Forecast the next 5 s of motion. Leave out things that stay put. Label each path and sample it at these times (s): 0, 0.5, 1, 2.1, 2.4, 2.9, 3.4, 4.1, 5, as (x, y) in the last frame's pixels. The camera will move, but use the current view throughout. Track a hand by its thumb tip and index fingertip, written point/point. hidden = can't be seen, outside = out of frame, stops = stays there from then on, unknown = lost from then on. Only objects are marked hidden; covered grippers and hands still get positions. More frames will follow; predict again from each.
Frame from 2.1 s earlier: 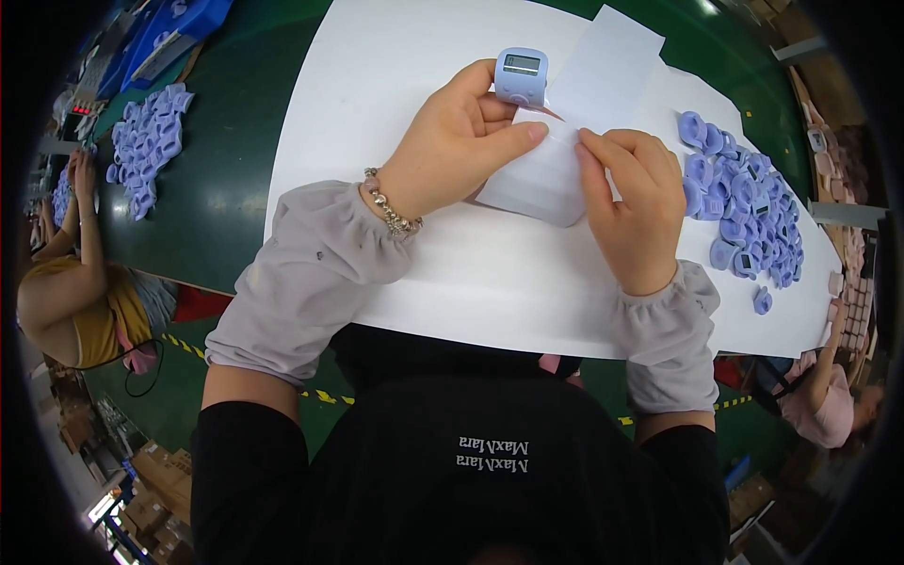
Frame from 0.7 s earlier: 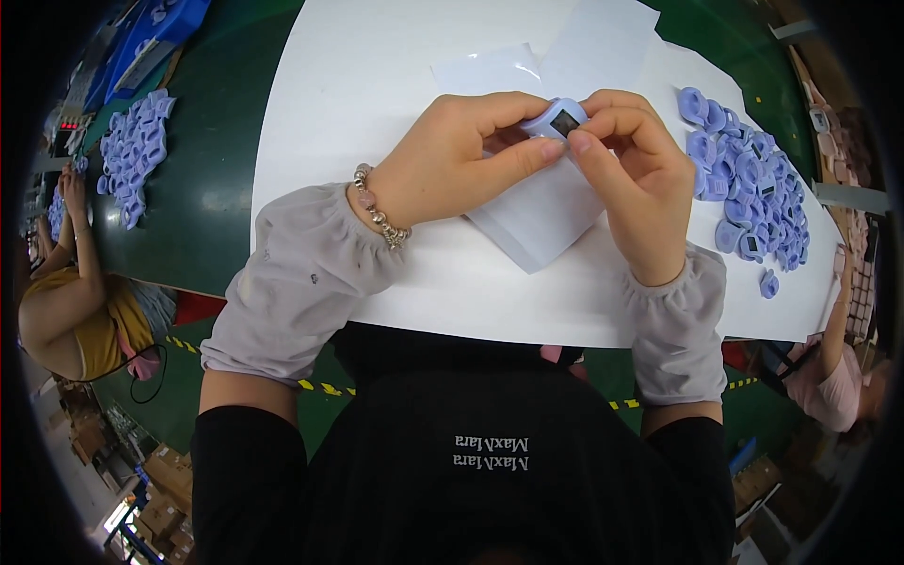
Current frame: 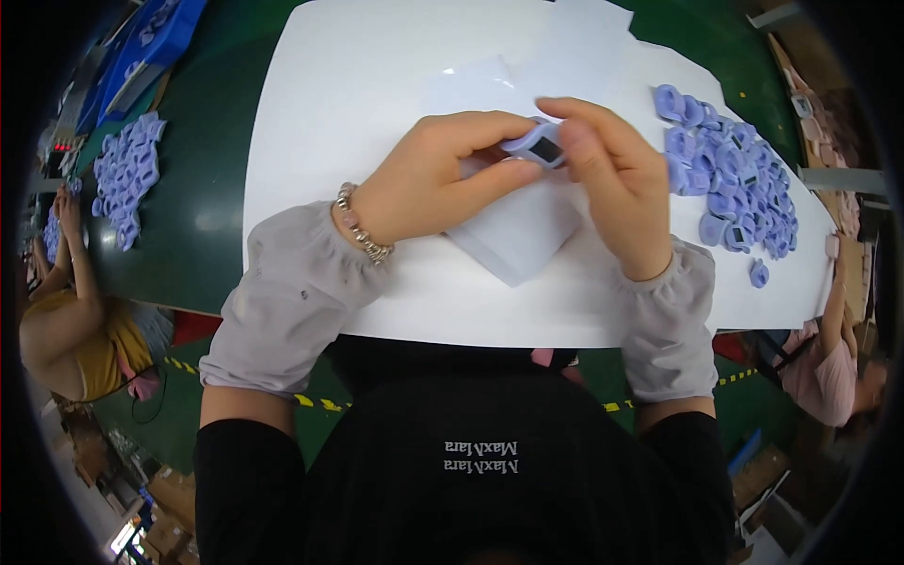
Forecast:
lavender finger counter: (538, 144) (668, 176) stops
glossy sheet of screen films: (516, 226) (528, 188) (517, 143) (463, 162) (436, 199) stops
bunch of lavender finger counters: (133, 165) (133, 165) (133, 165) (133, 165) (133, 165) (132, 167) (208, 138) (326, 118) (326, 118)
left hand: (528, 176)/(539, 140) (514, 162)/(524, 115) (484, 113)/(471, 76) (489, 99)/(465, 23) (316, 90)/(284, 38) (143, 175)/(129, 167) (243, 130)/(220, 110) (155, 124)/(151, 116) (196, 53)/(211, 45)
right hand: (546, 148)/(541, 115) (700, 117)/(715, 105) (560, 140)/(534, 115) (514, 153)/(523, 88) (517, 170)/(509, 107) (512, 185)/(507, 127) (515, 188)/(504, 131) (481, 200)/(469, 141) (523, 191)/(509, 131)

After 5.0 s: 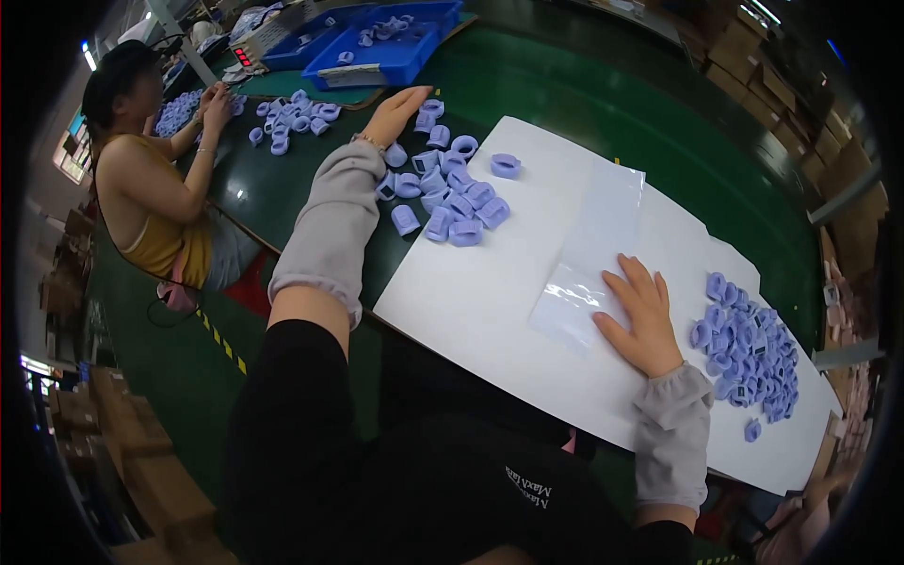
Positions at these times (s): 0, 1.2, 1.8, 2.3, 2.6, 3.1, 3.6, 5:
glossy sheet of screen films: (572, 304) (572, 304) (572, 304) (572, 304) (572, 304) (572, 304) (606, 310) (626, 327)
lavender finger counter: hidden (624, 292) (628, 302) (633, 277) (633, 279) (605, 223) (607, 254) (630, 279)
left hand: (425, 94)/(432, 95) (609, 283)/(619, 276) (618, 287)/(624, 278) (621, 292)/(631, 287) (620, 289)/(632, 284) (613, 240)/(612, 233) (597, 281)/(600, 257) (619, 295)/(622, 282)
right hand: (606, 321)/(612, 278) (612, 325)/(633, 276) (618, 319)/(633, 289) (638, 310)/(653, 267) (635, 313)/(649, 267) (613, 322)/(626, 279) (624, 323)/(633, 290) (641, 296)/(645, 291)

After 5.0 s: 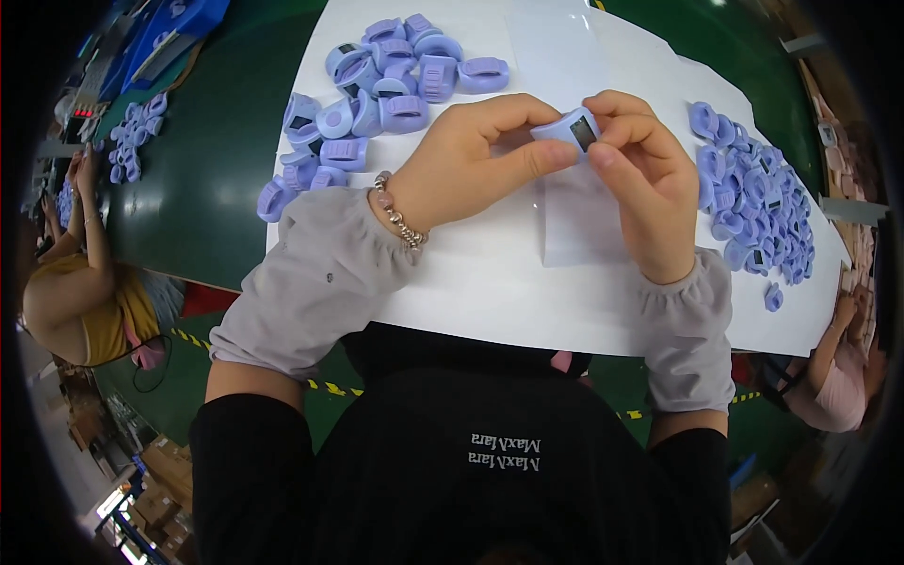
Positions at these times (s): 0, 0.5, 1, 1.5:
left hand: (559, 161)/(559, 137) (565, 164)/(569, 133) (563, 170)/(569, 135) (565, 179)/(563, 122)
right hand: (595, 155)/(600, 146) (595, 161)/(601, 150) (591, 160)/(602, 138) (615, 152)/(610, 123)

